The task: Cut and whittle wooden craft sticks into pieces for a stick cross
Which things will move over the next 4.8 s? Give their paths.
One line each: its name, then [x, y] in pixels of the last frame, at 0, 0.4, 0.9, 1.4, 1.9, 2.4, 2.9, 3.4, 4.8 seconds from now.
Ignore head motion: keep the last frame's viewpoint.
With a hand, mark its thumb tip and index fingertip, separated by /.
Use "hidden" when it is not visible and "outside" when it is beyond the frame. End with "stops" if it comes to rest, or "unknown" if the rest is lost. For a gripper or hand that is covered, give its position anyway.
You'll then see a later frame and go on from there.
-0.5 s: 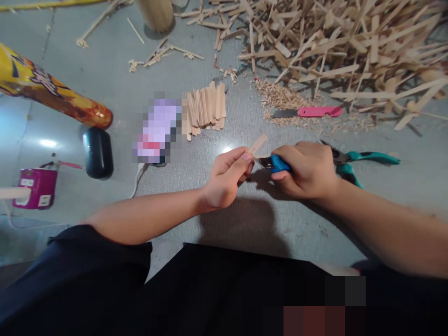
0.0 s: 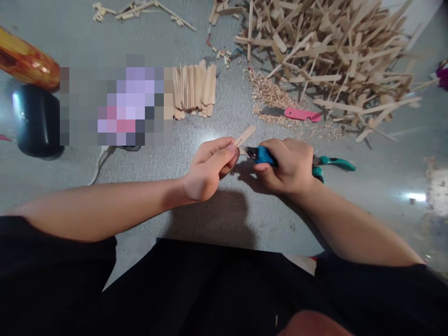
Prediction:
blue utility knife: [270, 157] [269, 157] [269, 157] [270, 156] [270, 154] [269, 151] [270, 146] [269, 149] [241, 161]
wooden craft stick: [237, 143] [238, 144] [239, 146] [235, 142] [237, 139] [238, 138] [237, 137] [235, 136] [261, 225]
left hand: [245, 142]/[226, 167] [244, 143]/[224, 169] [240, 145]/[227, 170] [239, 140]/[228, 166] [245, 145]/[241, 159] [246, 138]/[243, 153] [247, 137]/[244, 151] [248, 136]/[232, 149] [254, 228]/[257, 231]
right hand: [250, 168]/[256, 156] [251, 168]/[256, 157] [251, 167]/[256, 159] [252, 165]/[257, 156] [253, 162]/[257, 154] [252, 159]/[258, 153] [257, 147]/[261, 151] [258, 153]/[262, 158] [229, 164]/[240, 157]

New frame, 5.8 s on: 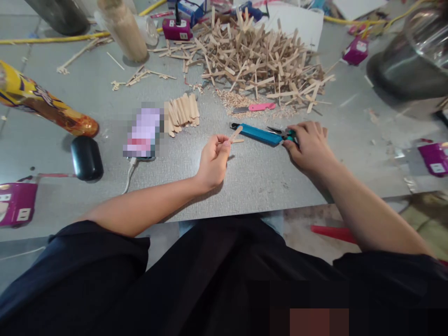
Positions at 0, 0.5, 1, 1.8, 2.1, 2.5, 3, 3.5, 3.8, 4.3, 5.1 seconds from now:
teal-handled pliers: [293, 137] [295, 146] [309, 144] [260, 141] [258, 140] [257, 139] [261, 135] [267, 125] [286, 122] [285, 130] [283, 129]
wooden craft stick: [232, 138] [227, 135] [220, 137] [227, 133] [228, 135] [228, 136] [229, 134] [224, 134] [236, 142] [237, 149] [234, 140]
left hand: [233, 138]/[228, 146] [229, 133]/[225, 145] [220, 131]/[219, 143] [228, 130]/[225, 145] [228, 133]/[226, 147] [230, 131]/[226, 147] [232, 133]/[227, 147] [228, 129]/[222, 144] [237, 137]/[231, 147] [237, 139]/[230, 152] [235, 137]/[229, 144]
right hand: [287, 140]/[284, 132] [298, 129]/[297, 138] [300, 140]/[300, 149] [256, 150]/[253, 141] [257, 152]/[252, 142] [257, 151]/[252, 142] [257, 147]/[256, 132] [260, 138]/[267, 123] [279, 134]/[289, 119] [274, 141]/[285, 130] [259, 106]/[262, 109]

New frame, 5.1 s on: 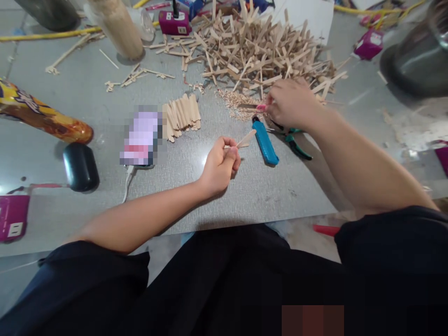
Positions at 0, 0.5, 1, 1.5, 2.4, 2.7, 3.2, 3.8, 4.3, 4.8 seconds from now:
pink folding knife: [260, 107] [263, 105] [251, 145] [255, 161] [261, 159] [264, 159] [266, 161] [265, 163] [266, 164] [268, 160]
wooden craft stick: [239, 146] [231, 135] [232, 139] [234, 141] [236, 145] stops
left hand: [241, 143]/[234, 150] [238, 133]/[229, 147] [238, 136]/[230, 150] [239, 139]/[232, 154] [239, 143]/[236, 156] [241, 144]/[236, 155] stops
right hand: [265, 106]/[267, 109] [256, 105]/[267, 104] [242, 142]/[246, 143] [235, 150]/[245, 154] [237, 144]/[250, 150] [233, 143]/[248, 151] [235, 148]/[248, 152] [239, 151]/[248, 152] stops

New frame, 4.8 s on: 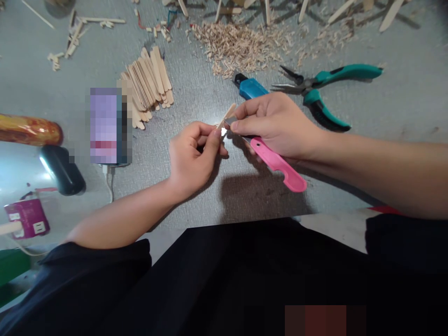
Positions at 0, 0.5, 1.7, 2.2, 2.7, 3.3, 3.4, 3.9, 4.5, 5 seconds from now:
pink folding knife: [262, 149] [261, 151] [259, 156] [253, 157] [254, 157] [251, 157] [251, 157] [252, 157] stops
left hand: [226, 126]/[219, 141] [230, 128]/[221, 141] [221, 122]/[219, 137] [219, 121]/[216, 139] [220, 120]/[214, 138] [219, 124]/[214, 140] [220, 124]/[215, 140] [217, 125]/[213, 142] [221, 128]/[213, 142] [214, 120]/[214, 136]
right hand: [223, 135]/[231, 138] [227, 133]/[232, 135] [220, 133]/[240, 133] [211, 133]/[242, 133] [213, 133]/[243, 133] [213, 131]/[240, 134] [214, 131]/[238, 135] [215, 131]/[238, 135] [215, 130]/[240, 133] [214, 130]/[236, 133]

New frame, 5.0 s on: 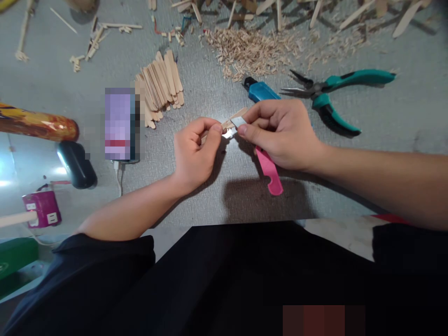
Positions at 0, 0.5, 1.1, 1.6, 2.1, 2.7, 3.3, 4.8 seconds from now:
right hand: [223, 131]/[245, 134] [224, 128]/[244, 134] [225, 125]/[245, 132] [227, 121]/[246, 130] [224, 127]/[245, 134] [233, 120]/[249, 127] [225, 138]/[246, 137] [227, 135]/[243, 140]

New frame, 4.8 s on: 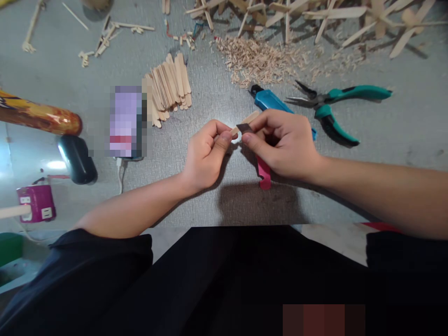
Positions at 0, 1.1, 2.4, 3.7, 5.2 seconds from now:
pink folding knife: [260, 161] [261, 162] [336, 101] stops
wooden craft stick: [235, 132] [214, 118] [204, 126] [223, 126] [207, 119]
wooden craft stick: [236, 130] [236, 130] [232, 128] [224, 123] [229, 113]
left hand: [237, 131]/[232, 143] [215, 118]/[212, 136] [191, 98]/[210, 126] [225, 121]/[227, 142] [209, 111]/[217, 136]
right hand: [235, 137]/[249, 143] [237, 143]/[253, 146] [251, 125]/[250, 129] [237, 131]/[234, 129] [248, 117]/[256, 120]

